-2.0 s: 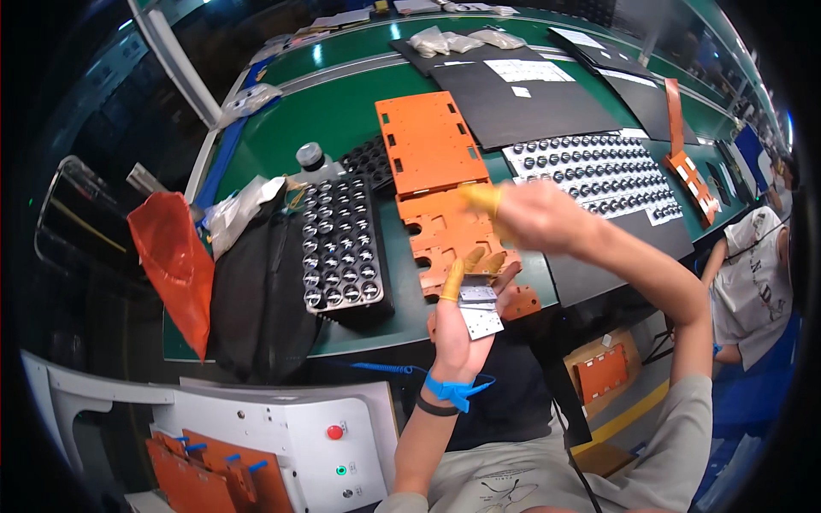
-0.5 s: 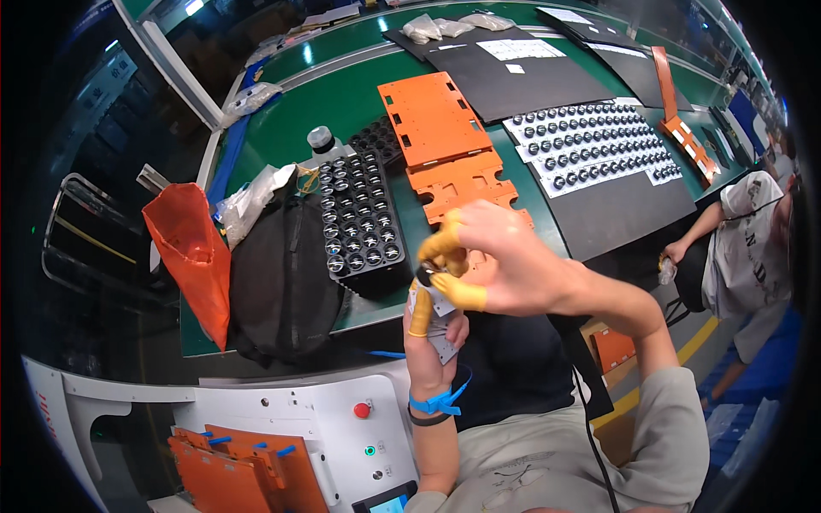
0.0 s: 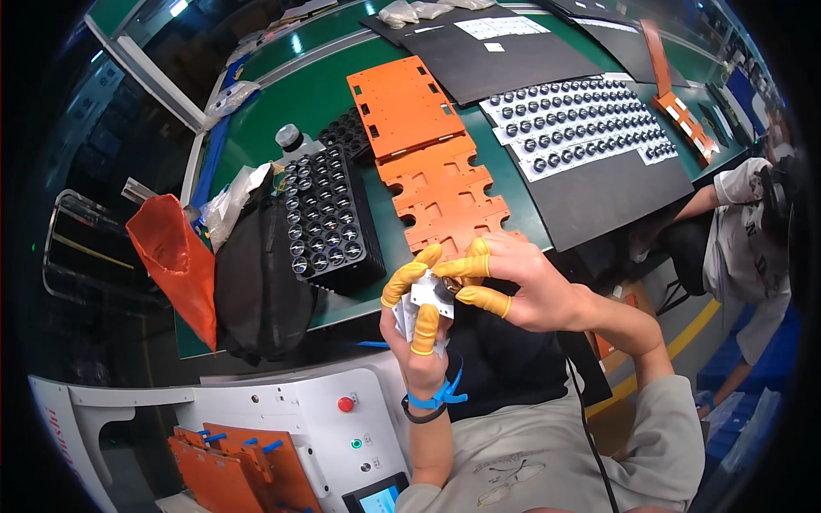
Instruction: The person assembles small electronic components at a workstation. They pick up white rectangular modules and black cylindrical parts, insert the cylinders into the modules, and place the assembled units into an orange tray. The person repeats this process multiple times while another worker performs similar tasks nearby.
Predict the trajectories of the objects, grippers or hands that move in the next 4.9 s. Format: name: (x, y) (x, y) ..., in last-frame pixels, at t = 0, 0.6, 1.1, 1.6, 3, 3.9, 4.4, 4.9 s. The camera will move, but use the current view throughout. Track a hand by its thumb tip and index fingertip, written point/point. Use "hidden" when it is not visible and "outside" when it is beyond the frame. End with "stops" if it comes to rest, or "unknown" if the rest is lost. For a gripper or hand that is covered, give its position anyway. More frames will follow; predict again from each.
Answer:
stack of white square plates: (413, 323) (433, 304) (461, 269) (455, 272) (410, 352) (420, 333) (425, 324) (433, 319)
white square plate: (432, 294) (450, 275) (502, 205) (470, 164) stops
white square plate: hidden hidden hidden hidden (400, 314) (456, 315) (450, 319) (452, 289)
black cylindrical part: (446, 290) (461, 275) (496, 197) hidden hidden hidden hidden hidden
black cylindrical part: hidden hidden hidden hidden (344, 233) (455, 314) (451, 307) (458, 284)
left hand: (423, 309)/(415, 265) (438, 279)/(434, 248) (438, 239)/(457, 217) (433, 243)/(454, 229) (374, 327)/(380, 287) (460, 340)/(426, 288) (432, 321)/(439, 285) (480, 293)/(437, 268)
right hand: (462, 295)/(449, 273) (476, 295)/(468, 260) (497, 205)/(502, 186) (477, 166)/(500, 177) (344, 243)/(358, 219) (470, 322)/(449, 300) (472, 313)/(458, 293) (481, 295)/(457, 272)

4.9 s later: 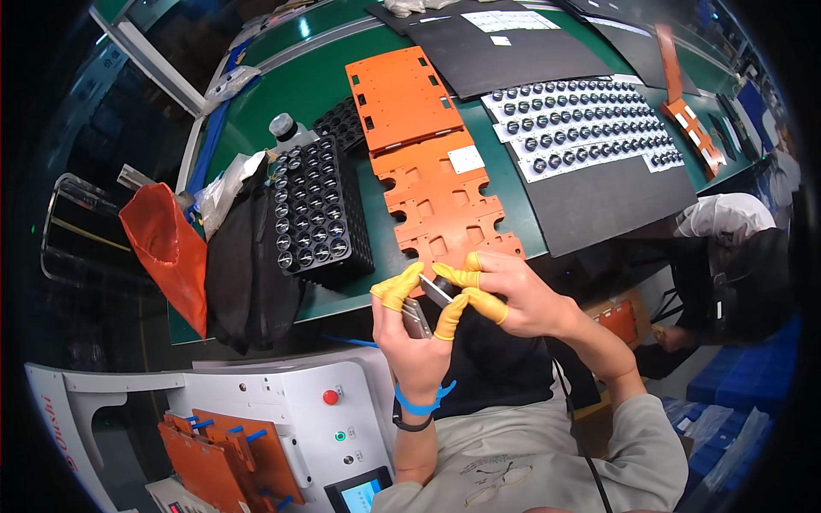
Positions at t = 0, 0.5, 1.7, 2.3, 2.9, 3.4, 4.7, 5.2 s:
stack of white square plates: (416, 321) (456, 294) (389, 339) (382, 360) (361, 353) (381, 360) (435, 309) (445, 301)
white square plate: (436, 292) (480, 261) (480, 190) stops
white square plate: hidden hidden (384, 311) (383, 320) (374, 326) (395, 324) (495, 228) (480, 229)
black cylindrical part: hidden hidden hidden (301, 155) (389, 322) (405, 320) hidden hidden
left hand: (466, 297)/(422, 269) (486, 281)/(451, 243) (368, 319)/(384, 286) (353, 331)/(380, 283) (400, 364)/(345, 297) (437, 342)/(377, 320) (413, 267)/(433, 257) (412, 249)/(434, 253)
right hand: (467, 299)/(444, 274) (493, 249)/(494, 247) (348, 194)/(370, 185) (300, 154)/(318, 140) (406, 334)/(385, 307) (415, 335)/(416, 308) (503, 223)/(519, 237) (490, 225)/(508, 239)

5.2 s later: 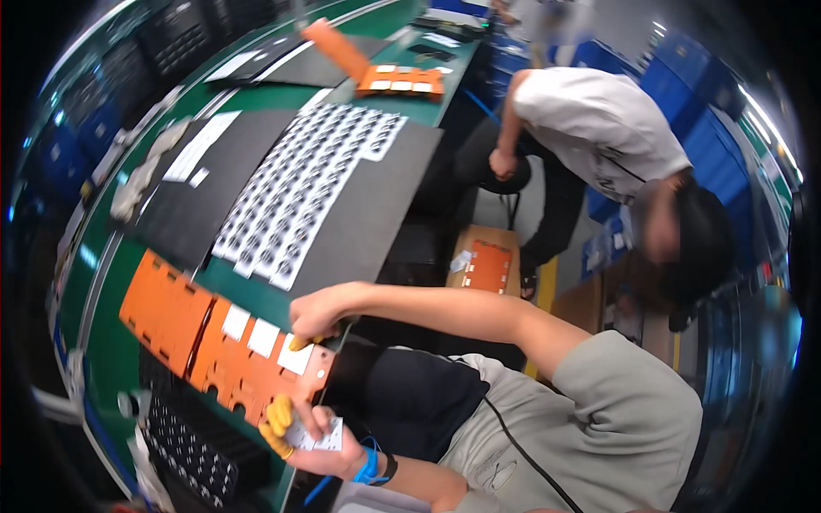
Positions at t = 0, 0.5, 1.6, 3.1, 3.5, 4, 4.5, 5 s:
stack of white square plates: (318, 436) (291, 407) (323, 398) hidden (305, 417) (299, 413) (311, 410) (323, 406)
left hand: (262, 426)/(274, 417) (238, 395)/(251, 377) (321, 379)/(301, 362) (265, 409)/(266, 392) (257, 401)/(265, 376) (274, 410)/(270, 382) (288, 405)/(289, 375) (297, 394)/(301, 363)
right hand: (298, 346)/(319, 340) (293, 348)/(303, 348) (305, 344)/(327, 343) (292, 343)/(310, 339) (346, 435)/(293, 417) (326, 408)/(295, 410) (332, 410)/(304, 400) (333, 400)/(306, 379)

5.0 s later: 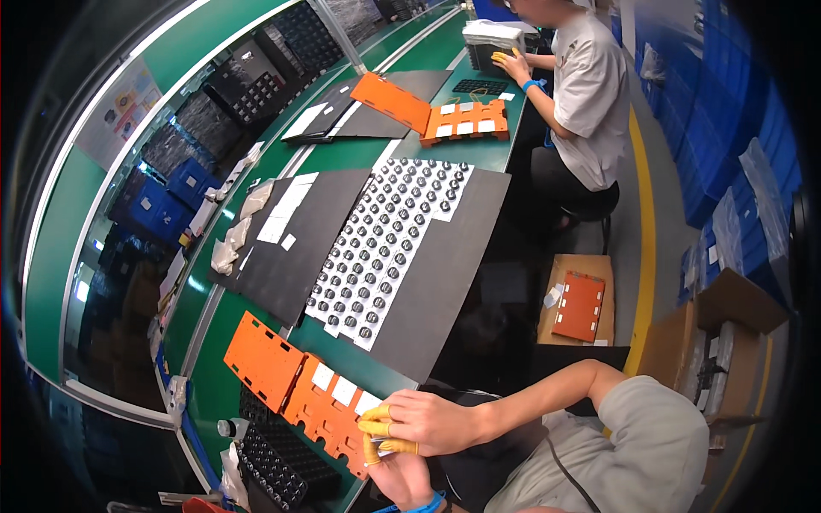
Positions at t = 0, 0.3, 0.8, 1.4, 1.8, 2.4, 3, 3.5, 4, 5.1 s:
stack of white square plates: (382, 449) (381, 451) (391, 452) (382, 505) (391, 502) (393, 503) (388, 486) (369, 471) (372, 470) (358, 480)
white square plate: hidden hidden hidden (381, 502) (387, 499) (390, 499) (382, 479) (359, 453) stops
black cylindrical part: hidden hidden hidden hidden hidden hidden (293, 427) (352, 450) (340, 458) (372, 444)
left hand: (365, 437)/(372, 413) (362, 442)/(366, 417) (373, 447)/(373, 418) (363, 504)/(365, 489) (365, 501)/(368, 481) (363, 500)/(380, 474) (358, 486)/(370, 457) (338, 466)/(341, 433) (340, 463)/(351, 443) (378, 464)/(341, 444)
right hand: (388, 447)/(368, 430) (393, 447)/(376, 437) (399, 460)/(383, 447) (294, 477)/(283, 467) (251, 439)/(249, 426) (244, 436)/(239, 429) (297, 438)/(292, 426) (368, 449)/(339, 439) (350, 459)/(337, 446) (387, 443)/(361, 436)

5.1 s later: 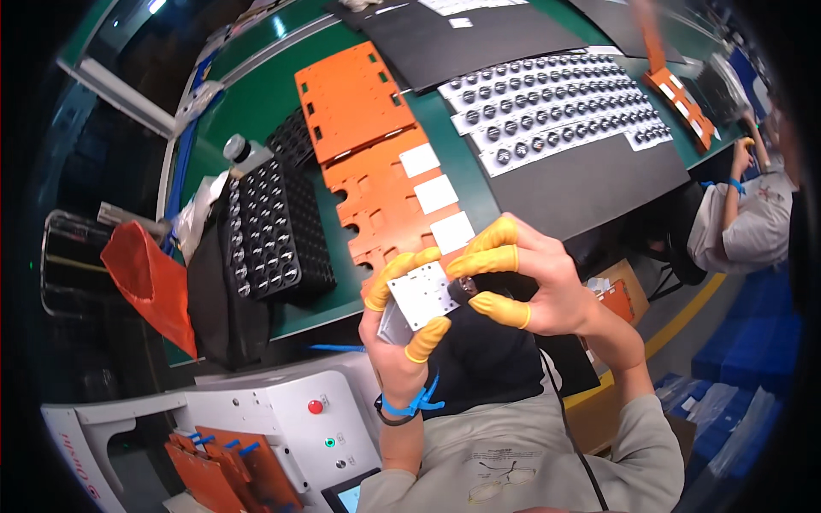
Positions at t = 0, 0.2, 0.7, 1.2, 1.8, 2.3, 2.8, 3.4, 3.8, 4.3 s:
stack of white square plates: (395, 326) (382, 328) (354, 346) (353, 332) (418, 279) (372, 294) hidden hidden hidden (336, 362)
white square plate: (423, 295) (405, 303) (363, 329) (361, 315) (476, 226) (402, 262) (361, 273) (374, 266) stops
black cylindrical part: (462, 290) (439, 294) (387, 315) (386, 303) (460, 224) hidden hidden hidden hidden hidden
left hand: (449, 324)/(405, 259) (446, 324)/(399, 263) (405, 339)/(365, 286) (397, 322)/(361, 274) (457, 256)/(435, 219) (388, 259)/(386, 261) (352, 273)/(346, 281) (370, 267)/(356, 274) (378, 297)/(354, 289) (331, 369)/(331, 327)
right hand: (475, 301)/(462, 272) (454, 306)/(434, 274) (409, 326)/(380, 296) (410, 313)/(385, 292) (462, 239)/(466, 208) (439, 279)/(440, 237) (461, 293)/(458, 258) (437, 321)/(428, 291) (291, 315)/(277, 287) (260, 288)/(263, 273)

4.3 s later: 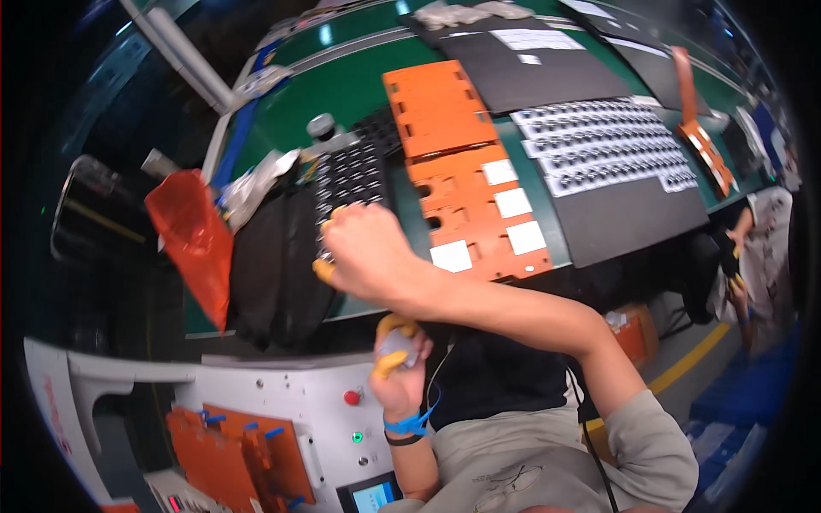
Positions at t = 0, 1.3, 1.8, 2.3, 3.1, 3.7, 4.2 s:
stack of white square plates: (398, 349) (489, 314) (489, 311) (474, 324) hidden hidden hidden
white square plate: hidden (517, 290) (518, 285) (535, 276) (450, 233) (428, 228) (429, 227)
black cylindrical part: (326, 258) (515, 294) (519, 286) hidden hidden hidden hidden
left hand: (394, 355)/(397, 314) (521, 309)/(496, 272) (526, 304)/(502, 262) (510, 310)/(485, 271) (437, 232)/(424, 241) (412, 243)/(405, 245) (417, 244)/(409, 246)
right hand: (335, 264)/(340, 250) (523, 306)/(523, 284) (523, 305)/(523, 284) (525, 289)/(541, 290) (570, 255)/(581, 211) (580, 256)/(586, 224) (605, 272)/(605, 250)

